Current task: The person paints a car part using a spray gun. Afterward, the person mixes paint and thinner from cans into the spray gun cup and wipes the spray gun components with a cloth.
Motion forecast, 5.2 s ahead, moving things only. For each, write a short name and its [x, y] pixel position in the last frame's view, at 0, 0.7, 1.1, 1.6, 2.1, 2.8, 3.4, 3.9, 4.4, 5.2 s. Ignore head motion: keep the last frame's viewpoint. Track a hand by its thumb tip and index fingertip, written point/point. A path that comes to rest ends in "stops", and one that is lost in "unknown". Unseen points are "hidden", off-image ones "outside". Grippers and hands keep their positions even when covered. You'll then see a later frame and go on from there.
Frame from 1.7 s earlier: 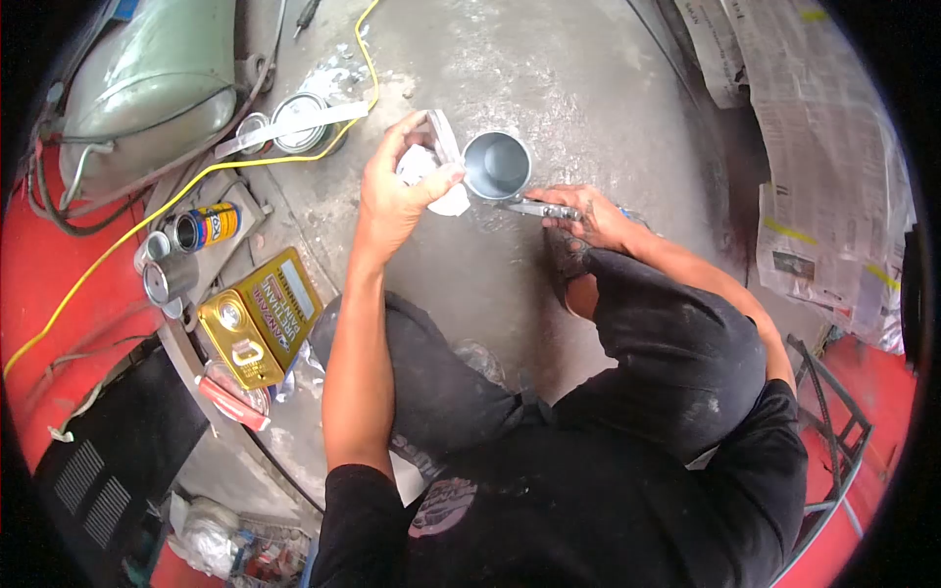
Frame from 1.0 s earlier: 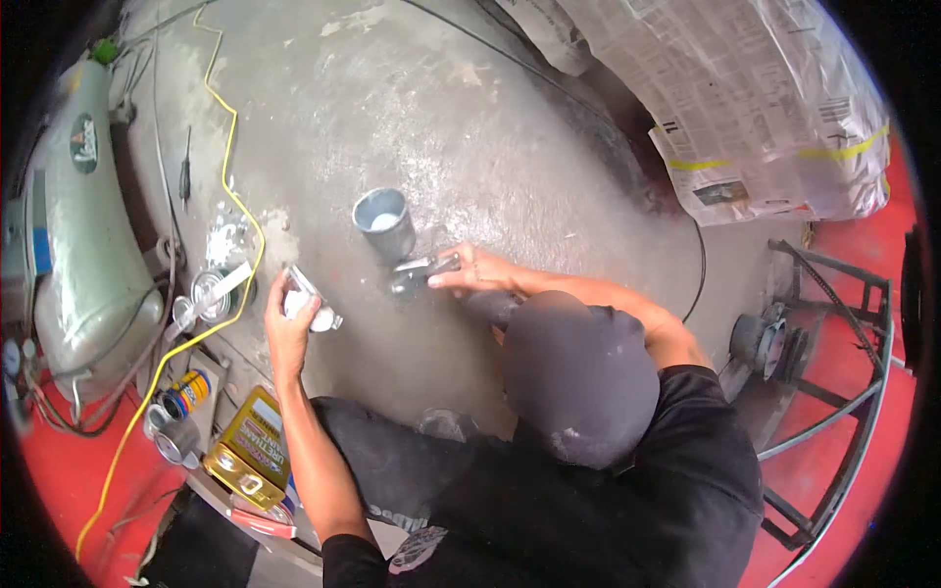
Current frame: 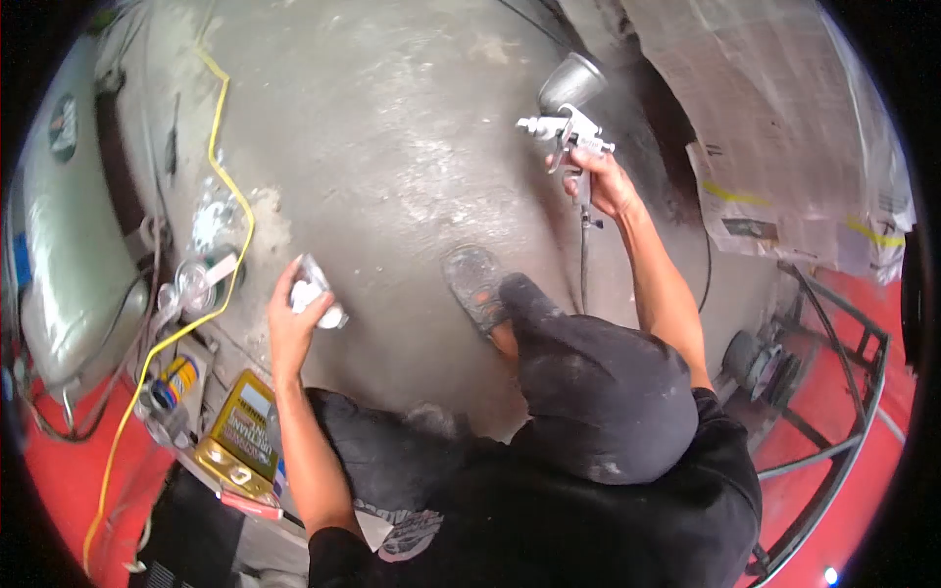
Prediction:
metal spray gun with cup: [573, 122] [314, 282] [298, 296] [301, 321] [284, 322] [316, 173] [340, 188] [372, 179] [379, 187] [344, 279]
round white cup lid: [313, 273] [205, 411] [190, 282] stops
crumpled white cloth: [316, 304] [205, 450] [198, 442] [190, 433] [236, 482] [234, 480] [234, 479] [225, 484] [207, 479] [237, 402]
gold rectangular thinner can: [244, 437] [244, 437] [244, 437] [244, 437] [248, 429] [245, 433] [244, 434] [242, 436] [231, 427] [276, 372]
left hand: [330, 297]/[300, 262] [226, 427]/[179, 412] [206, 300]/[172, 285] [186, 414]/[172, 411] [255, 464]/[215, 474] [253, 461]/[208, 472] [254, 461]/[214, 467] [252, 473]/[205, 465] [250, 485]/[199, 450] [261, 448]/[259, 382]
right hand: [576, 147]/[558, 139] [366, 275]/[323, 273] [346, 284]/[311, 286] [351, 302]/[308, 313] [326, 320]/[298, 311] [364, 207]/[350, 178] [396, 217]/[370, 195] [419, 206]/[403, 187] [427, 212]/[401, 187] [409, 271]/[352, 271]

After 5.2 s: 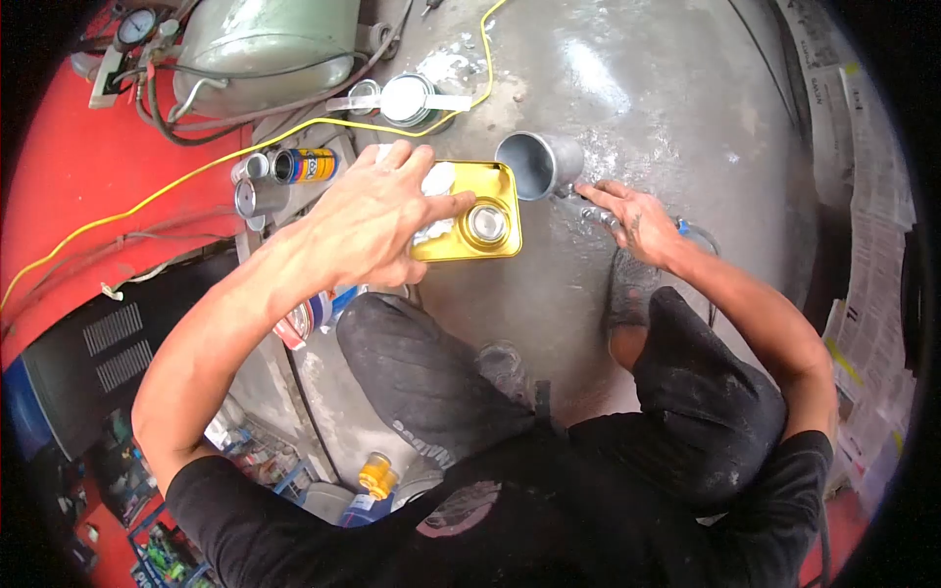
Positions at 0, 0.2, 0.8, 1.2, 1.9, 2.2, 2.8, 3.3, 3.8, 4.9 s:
metal spray gun with cup: [568, 190] [567, 188] [558, 199] [554, 201] [517, 205] [529, 200] [537, 202] [525, 198] [529, 194] [522, 187]
round white cup lid: [403, 97] [403, 97] [403, 97] [403, 97] [403, 97] [403, 97] [403, 97] [403, 97] [405, 97] [477, 147]
crumpled white cloth: [435, 197] [444, 197] [452, 207] [449, 210] [333, 255] [297, 271] [300, 273] [295, 286] stops
gold rectangular thinner can: [460, 212] [462, 214] [433, 248] [431, 254] [368, 241] [330, 248] [324, 250] [314, 254] stops
left hand: [405, 260]/[469, 199] [409, 253]/[469, 196] [414, 261]/[464, 217] [411, 265]/[459, 224] [350, 294]/[369, 229] [331, 287]/[300, 238] [334, 270]/[290, 252] [396, 150]/[374, 117] [415, 115]/[390, 84] [473, 179]/[462, 133]
right hand: [621, 225]/[581, 188] [622, 223]/[581, 185] [614, 226]/[569, 195] [612, 226]/[569, 197] [572, 225]/[529, 198] [585, 221]/[541, 196] [577, 221]/[546, 196] [568, 220]/[544, 192] [569, 218]/[547, 191] [561, 216]/[541, 185]

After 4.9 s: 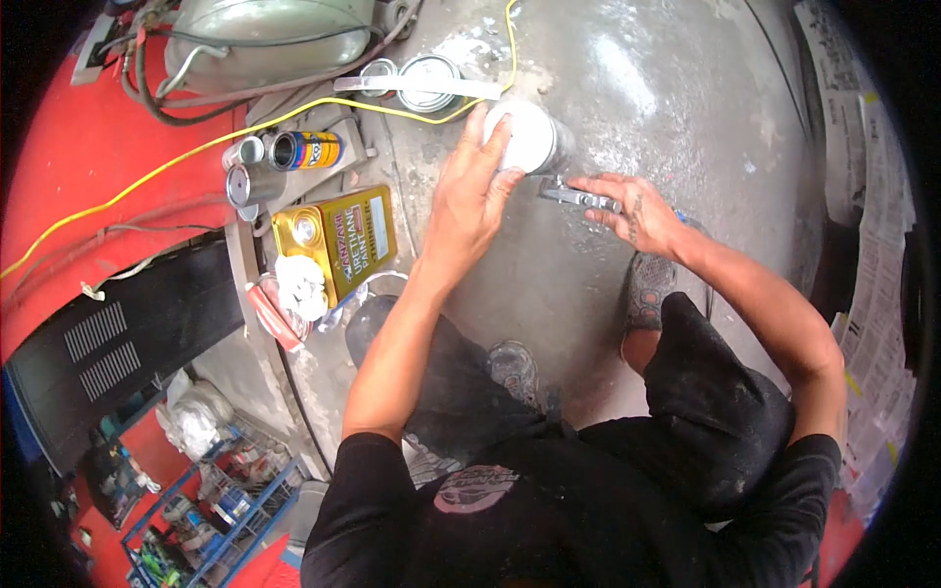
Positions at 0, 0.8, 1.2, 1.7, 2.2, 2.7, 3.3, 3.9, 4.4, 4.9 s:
metal spray gun with cup: [554, 184] [552, 189] [545, 201] [587, 209] [599, 209] [618, 213] [611, 216] [603, 232] [610, 234] [571, 217]
round white cup lid: [519, 137] [531, 137] [510, 153] hidden hidden hidden hidden hidden hidden [541, 172]
crumpled white cloth: [300, 285] [286, 275] [455, 148] [558, 132] [577, 129] [591, 136] [583, 132] [572, 147] [581, 151] [510, 112]
left hand: [515, 172]/[506, 119] [309, 297]/[294, 281] [470, 191]/[446, 155] [582, 161]/[565, 114] [589, 163]/[579, 118] [600, 168]/[595, 121] [593, 170]/[586, 122] [574, 174]/[564, 128] [585, 177]/[571, 126] [525, 120]/[522, 126]
right hand: [594, 216]/[575, 183] [594, 222]/[574, 192] [619, 228]/[563, 203] [611, 234]/[585, 200] [620, 239]/[601, 208] [637, 224]/[603, 184] [620, 232]/[598, 210] [618, 234]/[586, 206] [609, 240]/[590, 210] [616, 248]/[590, 221]

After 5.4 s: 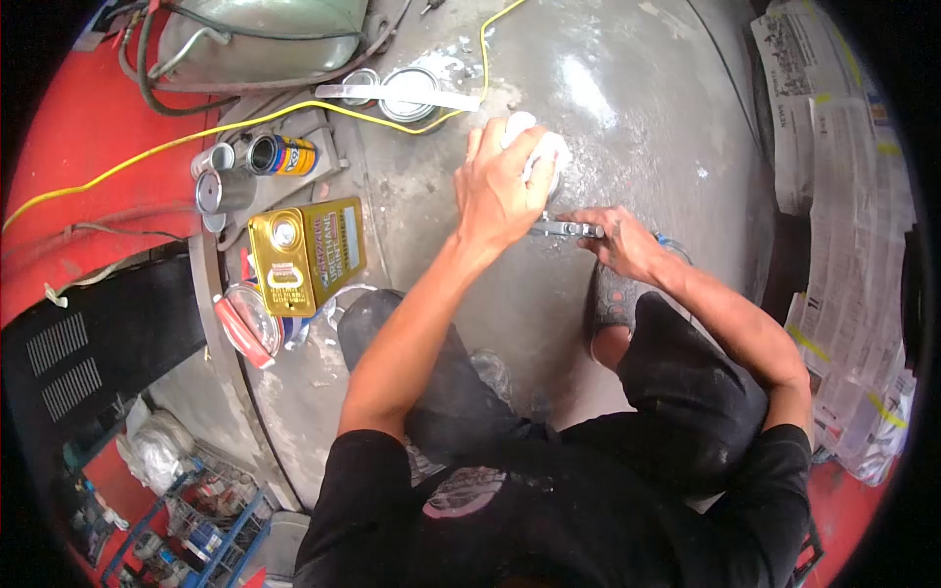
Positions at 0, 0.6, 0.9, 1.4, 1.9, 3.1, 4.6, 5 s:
metal spray gun with cup: [550, 223] [572, 227] [590, 229] [572, 226] [539, 197] [557, 196] stops
round white cup lid: [538, 171] hidden hidden hidden [527, 133] [556, 145] [568, 144] [578, 141]
crumpled white cloth: [535, 146] [561, 165] [571, 164] [544, 147] [515, 195] [546, 224] stops
left hand: [549, 156]/[538, 131] [565, 197]/[566, 157] [565, 185]/[568, 148] [558, 176]/[556, 139] [484, 143]/[510, 145] [531, 185]/[527, 192] [536, 193]/[527, 197] [528, 194]/[526, 198]
right hand: [587, 241]/[563, 217] [596, 245]/[576, 223] [594, 232]/[572, 211] [597, 236]/[566, 212] [589, 222]/[558, 193] [572, 233]/[575, 219] [570, 235]/[583, 228] [577, 233]/[590, 221]

